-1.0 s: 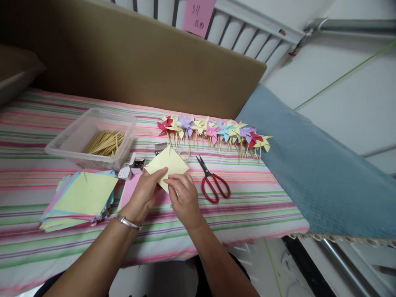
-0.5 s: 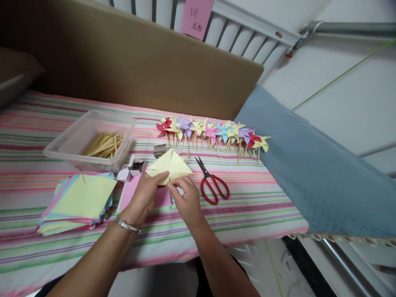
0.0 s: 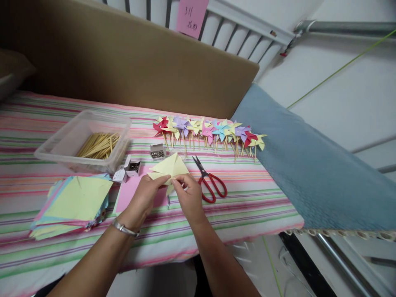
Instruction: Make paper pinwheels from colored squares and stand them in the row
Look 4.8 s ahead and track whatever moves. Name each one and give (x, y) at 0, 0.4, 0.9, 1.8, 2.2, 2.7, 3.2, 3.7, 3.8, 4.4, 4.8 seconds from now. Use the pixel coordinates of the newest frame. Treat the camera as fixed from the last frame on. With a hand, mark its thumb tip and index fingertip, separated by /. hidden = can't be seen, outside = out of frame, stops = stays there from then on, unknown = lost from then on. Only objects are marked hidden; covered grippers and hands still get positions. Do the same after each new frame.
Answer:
yellow paper square pinwheel: (170, 170) (171, 171) (171, 172) (170, 175) (173, 179) (174, 177) (165, 173) (163, 173) (164, 173) (169, 174) (170, 174)
left hand: (172, 175)/(172, 170) (172, 175)/(172, 172) (173, 176)/(174, 173) (173, 179)/(173, 172) (174, 184)/(174, 178) (176, 181)/(177, 176) (167, 174)/(168, 169) (164, 174)/(163, 172) (165, 175)/(165, 171) (170, 178)/(169, 177) (170, 179)/(169, 177)
right hand: (174, 179)/(173, 182) (174, 179)/(173, 182) (176, 178)/(176, 182) (182, 174)/(187, 165) (176, 183)/(179, 166) (177, 182)/(179, 168) (178, 179)/(181, 164) (173, 189)/(167, 188) (171, 189)/(168, 189) (170, 185)/(172, 186) (172, 184)/(174, 186)

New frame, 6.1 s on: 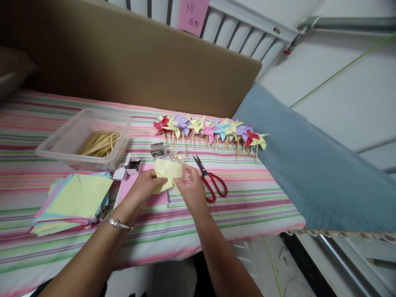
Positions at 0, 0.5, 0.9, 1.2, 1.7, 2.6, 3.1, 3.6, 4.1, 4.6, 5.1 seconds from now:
yellow paper square pinwheel: (168, 174) (177, 189) (177, 189) (177, 182) (172, 175) (162, 170) (161, 171) (163, 172) (166, 173) (169, 175) (170, 177)
left hand: (171, 179)/(170, 177) (173, 193)/(175, 195) (173, 193)/(175, 192) (173, 182)/(169, 171) (173, 176)/(172, 176) (162, 169)/(161, 167) (162, 170)/(159, 168) (164, 172)/(161, 169) (167, 174)/(168, 171) (170, 176)/(169, 175) (174, 179)/(173, 176)
right hand: (177, 179)/(182, 168) (176, 190)/(172, 185) (176, 192)/(175, 190) (176, 184)/(175, 181) (173, 177)/(174, 176) (176, 182)/(166, 174) (175, 179)/(172, 173) (172, 184)/(167, 182) (168, 185)/(170, 186) (171, 181)/(174, 185) (174, 181)/(177, 185)

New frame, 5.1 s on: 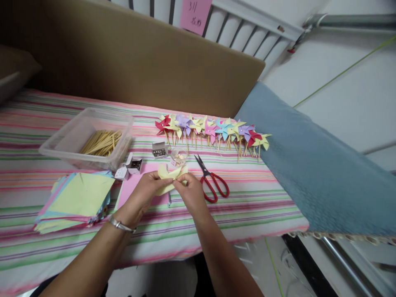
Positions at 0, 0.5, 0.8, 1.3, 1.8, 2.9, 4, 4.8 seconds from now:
yellow paper square pinwheel: (171, 177) (172, 177) (174, 187) (175, 189) (174, 178) (158, 169) (166, 174) (167, 178)
left hand: (176, 179)/(175, 176) (173, 179)/(172, 177) (175, 192)/(178, 191) (173, 191)/(172, 186) (177, 179)/(168, 166) (161, 168)/(159, 166) (171, 177)/(170, 175) (174, 180)/(173, 178)
right hand: (175, 181)/(178, 185) (180, 176)/(184, 165) (175, 189)/(171, 182) (175, 192)/(171, 179) (178, 180)/(179, 167) (171, 188)/(165, 170) (171, 180)/(171, 182) (174, 182)/(174, 183)

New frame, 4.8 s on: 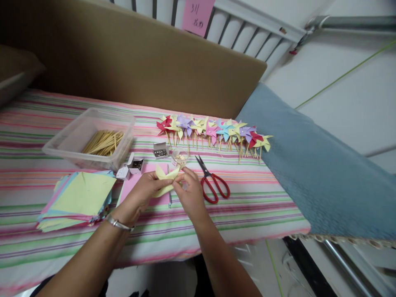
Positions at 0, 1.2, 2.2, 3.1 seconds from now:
yellow paper square pinwheel: (168, 178) (168, 176) (148, 158) (81, 142)
left hand: (175, 180)/(174, 178) (173, 177)/(171, 175) (150, 160)/(147, 161) (87, 141)/(87, 142)
right hand: (175, 182)/(175, 183) (172, 180)/(172, 175) (177, 178)/(174, 181) (157, 177)/(156, 177)

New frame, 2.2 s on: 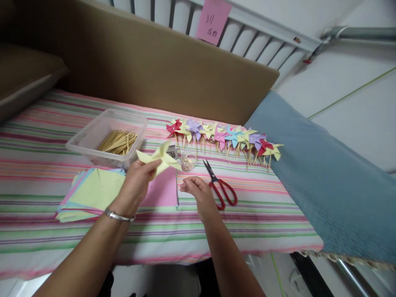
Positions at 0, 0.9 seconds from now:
yellow paper square pinwheel: (160, 159) (103, 140)
left hand: (163, 161)/(159, 162) (109, 140)/(108, 140)
right hand: (186, 181)/(183, 183) (167, 178)/(165, 178)

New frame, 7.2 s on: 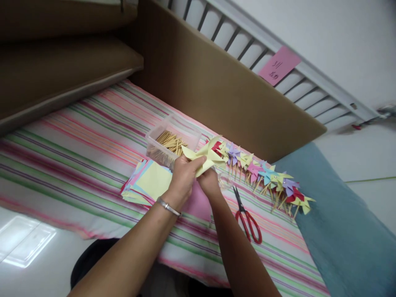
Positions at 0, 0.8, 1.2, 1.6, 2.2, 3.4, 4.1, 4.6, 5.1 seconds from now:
yellow paper square pinwheel: (205, 156) (212, 161) (212, 158) (213, 159) (212, 162) (217, 171) stops
left hand: (209, 156)/(206, 153) (217, 164)/(210, 164) (216, 162)/(210, 162) (215, 163)/(208, 165) (216, 166)/(208, 167) (221, 175)/(213, 174) stops
right hand: (196, 171)/(195, 171) (205, 201)/(204, 205) (212, 203)/(210, 206) (209, 198)/(205, 197) (207, 197)/(202, 199) (206, 198)/(204, 196) (206, 199)/(204, 194) (207, 199)/(204, 202) (209, 200)/(206, 200)

